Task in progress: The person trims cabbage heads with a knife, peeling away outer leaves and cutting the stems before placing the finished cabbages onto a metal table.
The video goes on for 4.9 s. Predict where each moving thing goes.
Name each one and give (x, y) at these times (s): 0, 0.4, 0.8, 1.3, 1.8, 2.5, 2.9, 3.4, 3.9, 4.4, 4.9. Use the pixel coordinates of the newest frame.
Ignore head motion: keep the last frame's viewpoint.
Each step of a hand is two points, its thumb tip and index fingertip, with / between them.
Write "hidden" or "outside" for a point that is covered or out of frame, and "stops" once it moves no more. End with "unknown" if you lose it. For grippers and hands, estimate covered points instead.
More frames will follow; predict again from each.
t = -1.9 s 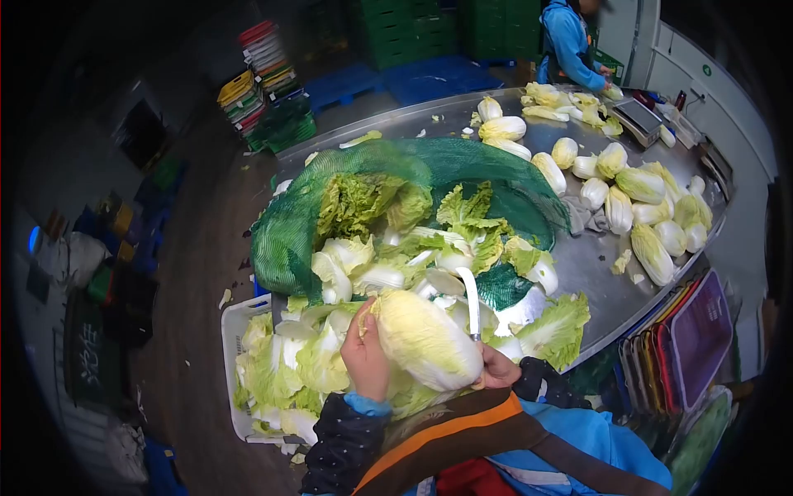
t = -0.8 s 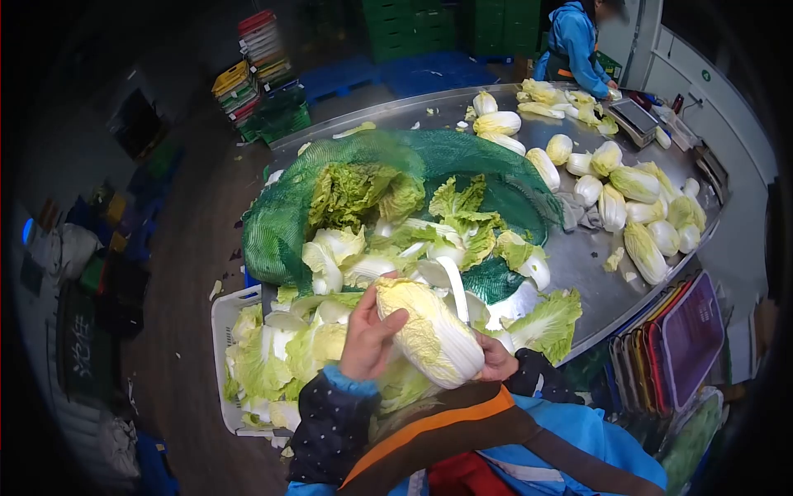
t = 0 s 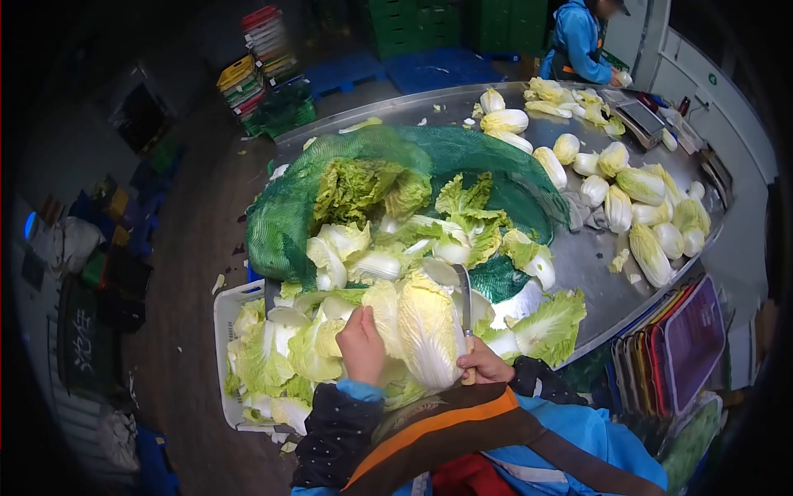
curved knife with wooden handle: (466, 312) (469, 314) (459, 322) (460, 317) (480, 308) (493, 304) (474, 308) (587, 253) (656, 174) (465, 298) (412, 319)
pale yellow napa cabbage: (428, 330) (434, 327) (423, 331) (442, 354) (421, 341) (436, 310) (418, 321) (556, 211) (636, 162) (637, 148) (637, 148)
pile of loose cabbage leaves: (317, 340) (317, 340) (317, 340) (317, 340) (317, 340) (317, 340) (317, 340) (317, 340) (412, 294) (322, 352) (265, 339)
left hand: (368, 308)/(370, 314) (403, 332)/(398, 322) (395, 331)/(387, 334) (365, 344)/(352, 341) (382, 325)/(392, 305) (364, 324)/(323, 290) (398, 315)/(382, 288) (417, 335)/(396, 304) (468, 322)/(454, 301) (435, 377)/(437, 344) (316, 379)/(314, 350)
right hand: (455, 362)/(439, 329) (455, 358)/(439, 328) (448, 358)/(433, 337) (469, 374)/(436, 352) (479, 330)/(457, 313) (461, 349)/(462, 304) (466, 345)/(447, 328) (595, 230)/(577, 223) (634, 162)/(638, 161) (462, 333)/(451, 316) (404, 354)/(400, 339)

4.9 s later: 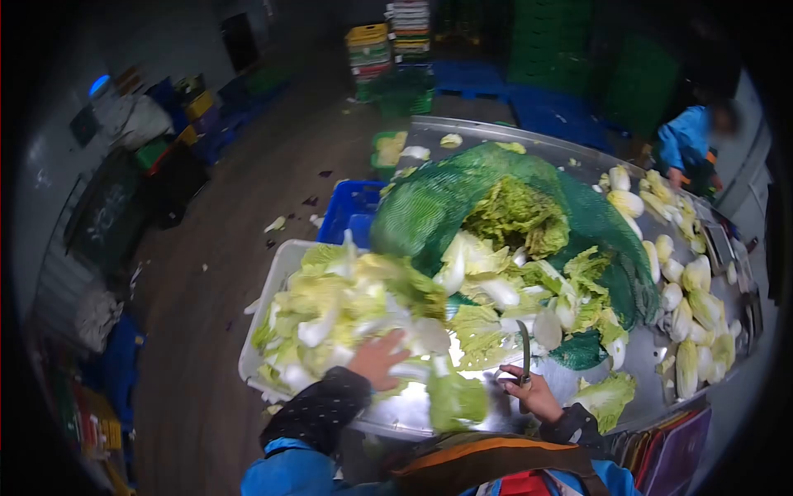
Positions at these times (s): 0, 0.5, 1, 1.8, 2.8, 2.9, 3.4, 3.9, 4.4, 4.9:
curved knife with wooden handle: (525, 357) (552, 362) (539, 291) (518, 248) (500, 348) (463, 360) (533, 353) (558, 331) (586, 277) (551, 357)
large napa cabbage: hidden (509, 182) (509, 182) (449, 209) (464, 307) (475, 333) (528, 343) (596, 322) (612, 312) (648, 324)
green mesh sack: (527, 192) (527, 192) (513, 196) (508, 208) (536, 205) stops
pile of loose cabbage leaves: (347, 316) (307, 302) stops
left hand: (395, 380)/(408, 351) (457, 261)/(430, 203) (369, 258)/(351, 234) (375, 249)/(385, 242) (370, 341)/(376, 337) (378, 364)/(380, 359) (453, 389)/(444, 340) (490, 325)/(497, 311) (476, 374)/(477, 314) (504, 393)/(501, 338)
right hand: (507, 387)/(503, 371) (529, 382)/(526, 378) (517, 313)/(506, 315) (488, 252)/(477, 255) (472, 368)/(465, 360) (464, 384)/(463, 381) (508, 363)/(501, 351) (534, 357)/(547, 340) (560, 296)/(568, 294) (550, 382)/(554, 369)

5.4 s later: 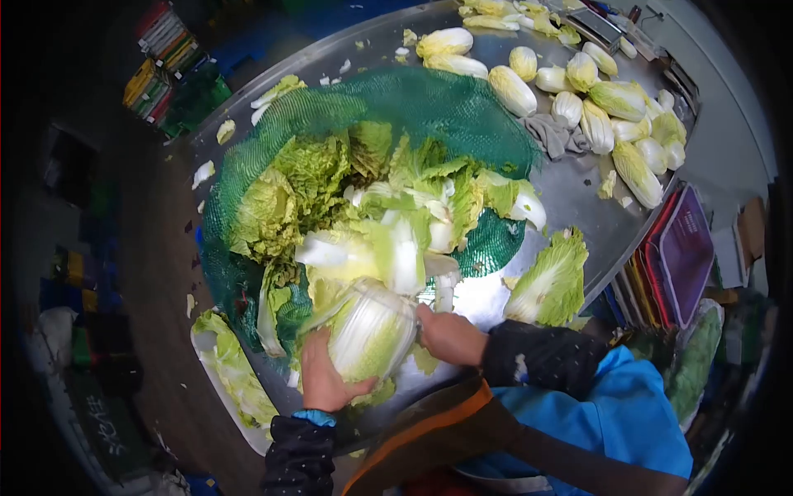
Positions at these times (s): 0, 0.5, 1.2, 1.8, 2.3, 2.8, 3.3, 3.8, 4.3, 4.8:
curved knife with wooden handle: (403, 301) (420, 304) (421, 317) (421, 329) (396, 311) (413, 305) (395, 334) (398, 344) (404, 328) (382, 271)
large napa cabbage: (369, 335) (370, 329) (367, 350) (373, 354) (374, 342) (362, 365) (380, 393) (403, 395) (378, 392) (406, 380)
left hand: (371, 380)/(328, 333) (373, 367)/(330, 330) (358, 394)/(316, 345) (362, 395)/(327, 351) (367, 374)/(334, 335) (361, 413)/(321, 371) (373, 430)/(332, 399) (392, 377)/(366, 350) (327, 375)/(305, 354) (396, 385)/(370, 357)
right hand: (422, 335)/(425, 319) (435, 329)/(435, 315) (424, 303)/(423, 288) (439, 349)/(437, 336) (420, 318)/(423, 328) (435, 319)/(424, 309) (400, 381)/(401, 360) (402, 380)/(420, 357) (392, 371)/(409, 340) (394, 312)/(403, 284)

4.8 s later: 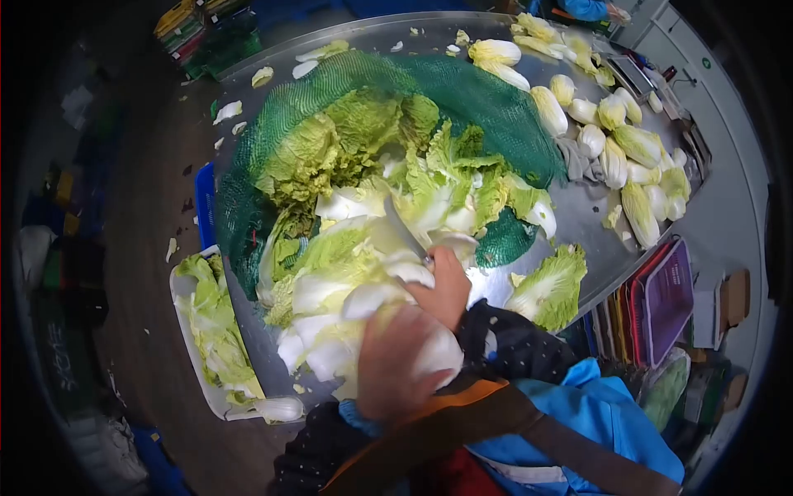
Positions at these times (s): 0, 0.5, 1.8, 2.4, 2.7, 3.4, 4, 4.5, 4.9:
curved knife with wooden handle: (410, 238) (428, 261) (474, 248) (372, 271) (382, 283) (410, 430) (445, 328) (403, 428) (443, 351)
large napa cabbage: (421, 347) (399, 321) (256, 353) (324, 319) (386, 348) (379, 425) (384, 440) (387, 431) (382, 440)
left hand: (421, 346)/(404, 311) (391, 298)/(381, 280) (229, 431)/(232, 369) (338, 391)/(285, 349) (324, 409)/(261, 367) (390, 454)/(357, 396) (403, 474)/(353, 419) (405, 463)/(360, 414) (401, 473)/(348, 422)
right hand: (412, 281)/(428, 255) (410, 313)/(423, 282) (420, 323)/(417, 261) (364, 341)/(346, 293) (405, 322)/(380, 327) (448, 415)/(445, 410) (469, 357)/(468, 352) (451, 410)/(449, 400) (456, 366)/(449, 354)

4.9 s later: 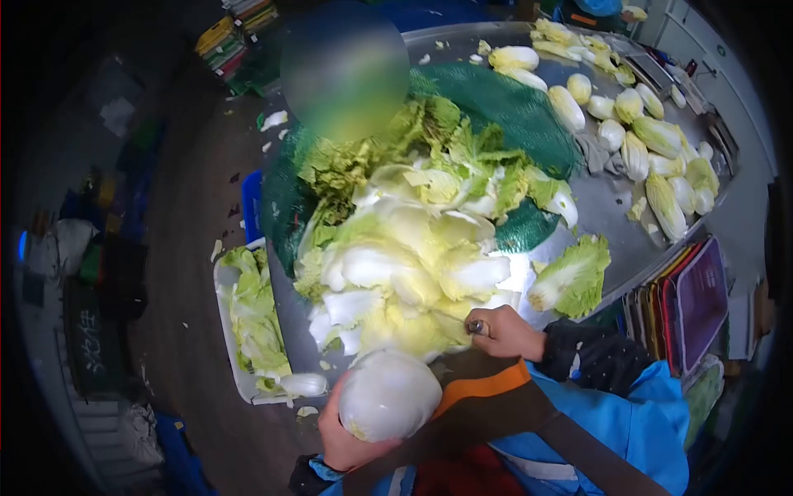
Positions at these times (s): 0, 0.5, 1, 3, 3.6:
curved knife with wooden handle: (458, 321) (407, 285) (375, 257) hidden (470, 201)
large napa cabbage: (388, 396) (391, 329) (380, 321) hidden (407, 252)
left hand: (401, 434)/(357, 373) (387, 317)/(384, 290) (379, 317)/(371, 290) (286, 322)/(313, 267) (392, 294)/(355, 247)
right hand: (470, 336)/(465, 325) (404, 318)/(406, 289) (378, 291)/(390, 268) (413, 270)/(420, 242) (440, 244)/(438, 247)

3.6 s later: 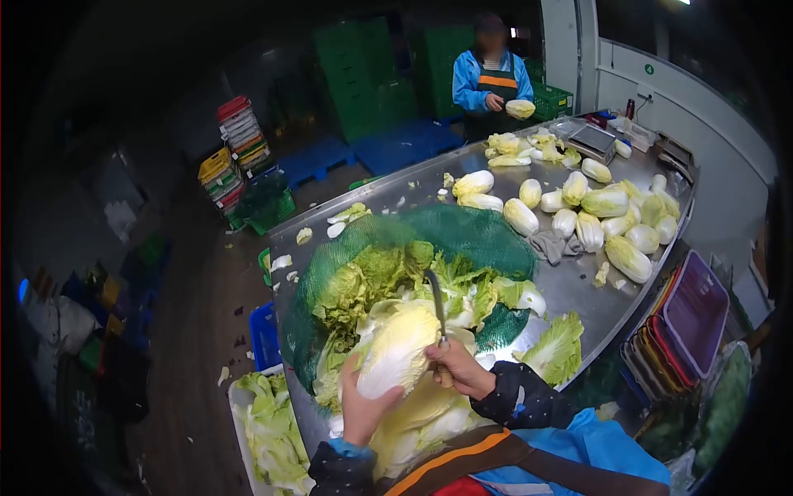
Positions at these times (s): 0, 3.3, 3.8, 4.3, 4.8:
curved knife with wooden handle: (440, 316) hidden (513, 249) (529, 235) (488, 272)
large napa cabbage: (399, 351) hidden (614, 305) stops
trimmed yellow-white napa cabbage: (520, 109) hidden (500, 217) (518, 211) (466, 342)

